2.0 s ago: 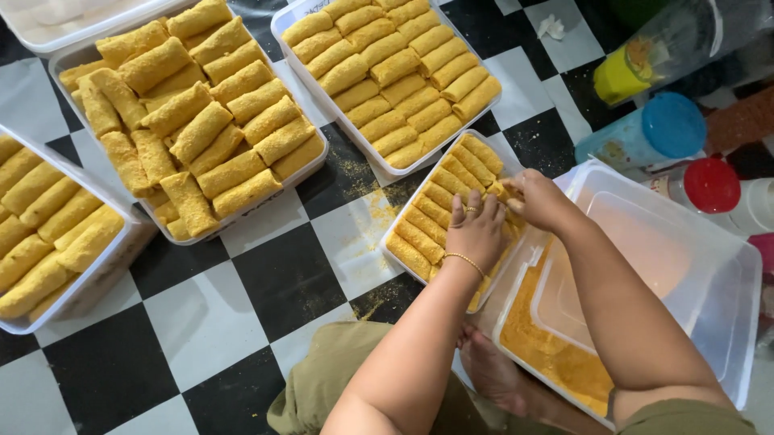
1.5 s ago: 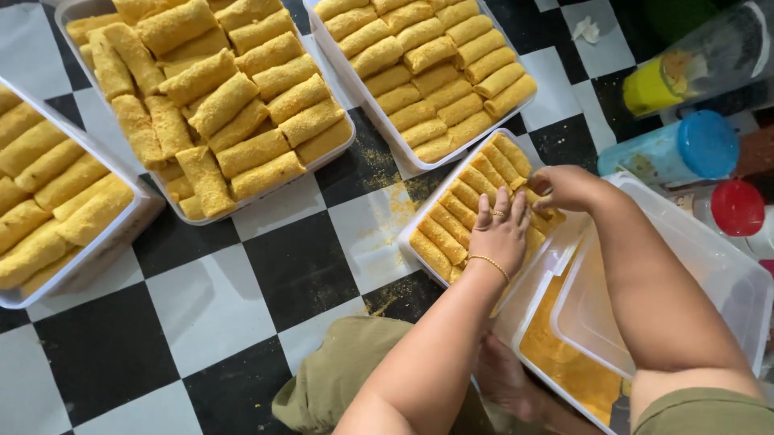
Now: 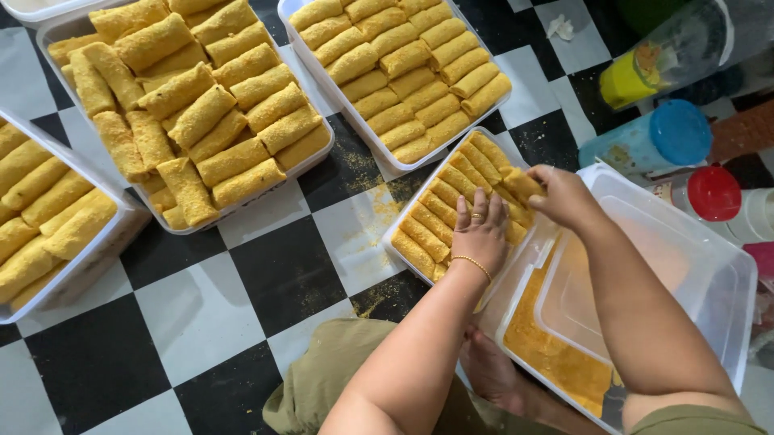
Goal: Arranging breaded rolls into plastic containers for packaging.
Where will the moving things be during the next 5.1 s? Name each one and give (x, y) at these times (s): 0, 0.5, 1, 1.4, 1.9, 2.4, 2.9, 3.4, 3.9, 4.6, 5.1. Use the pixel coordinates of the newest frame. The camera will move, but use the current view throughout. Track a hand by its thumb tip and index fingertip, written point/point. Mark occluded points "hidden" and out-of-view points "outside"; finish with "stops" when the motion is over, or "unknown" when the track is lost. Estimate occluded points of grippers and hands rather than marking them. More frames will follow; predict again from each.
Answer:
yellow breaded roll: (522, 186) (532, 184) (578, 231) (591, 291) (581, 308) (559, 287) (542, 267) (547, 277) (579, 280) (508, 191) (510, 193)
left hand: (504, 242)/(503, 208) (502, 238)/(503, 208) (515, 212)/(516, 201) (594, 285)/(595, 266) (587, 290)/(588, 286) (556, 249)/(567, 268) (557, 262)/(533, 250) (540, 259)/(541, 264) (574, 258)/(597, 265) (506, 235)/(509, 210) (527, 240)/(515, 200)
right hand: (529, 204)/(525, 178) (526, 197)/(524, 167) (584, 222)/(567, 205) (638, 289)/(650, 249) (601, 286)/(613, 280) (564, 326)/(591, 311) (574, 361)/(568, 353) (530, 349)/(563, 296) (575, 294)/(592, 258) (514, 202)/(515, 186) (446, 82)/(429, 53)

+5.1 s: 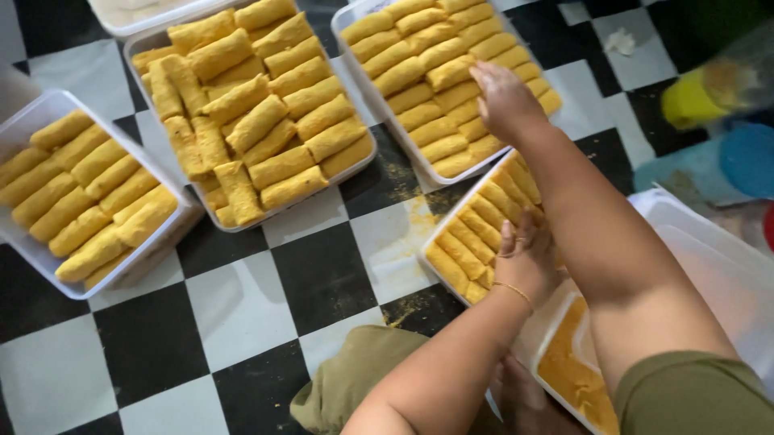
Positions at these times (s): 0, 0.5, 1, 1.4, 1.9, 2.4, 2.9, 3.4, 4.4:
yellow breaded roll: (451, 73) (496, 61) (572, 195) (563, 203) stops
clear plastic lid: (689, 302) (689, 302) (689, 302) (689, 302) (689, 302) (684, 322) (664, 303) (663, 132) (442, 69)
left hand: (567, 266)/(557, 223) (562, 261)/(556, 220) (566, 277)/(550, 234) (570, 275)/(551, 233) (558, 235)/(539, 194) (571, 307)/(564, 282) (452, 276)/(444, 261) (442, 223)/(435, 217) (424, 176)/(410, 172)
right hand: (492, 100)/(476, 71) (493, 84)/(504, 73) (572, 210)/(582, 187) (571, 216)/(575, 198) (600, 232)/(634, 195) outside outside/(751, 434) (662, 281)/(666, 267) (470, 169)/(474, 158)

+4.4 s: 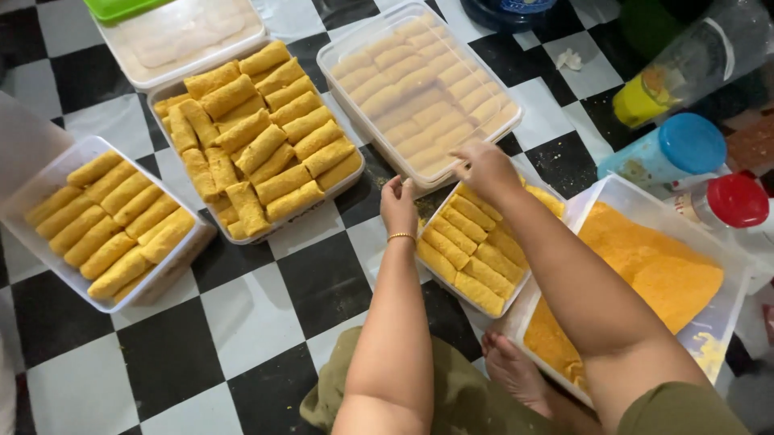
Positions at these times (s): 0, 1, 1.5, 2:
left hand: (412, 181)/(400, 180) (426, 186)/(412, 158) (427, 180)/(412, 154) (444, 185)/(419, 157)
right hand: (451, 170)/(453, 161) (514, 136)/(513, 118) (518, 148)/(515, 116) outside/(746, 319)

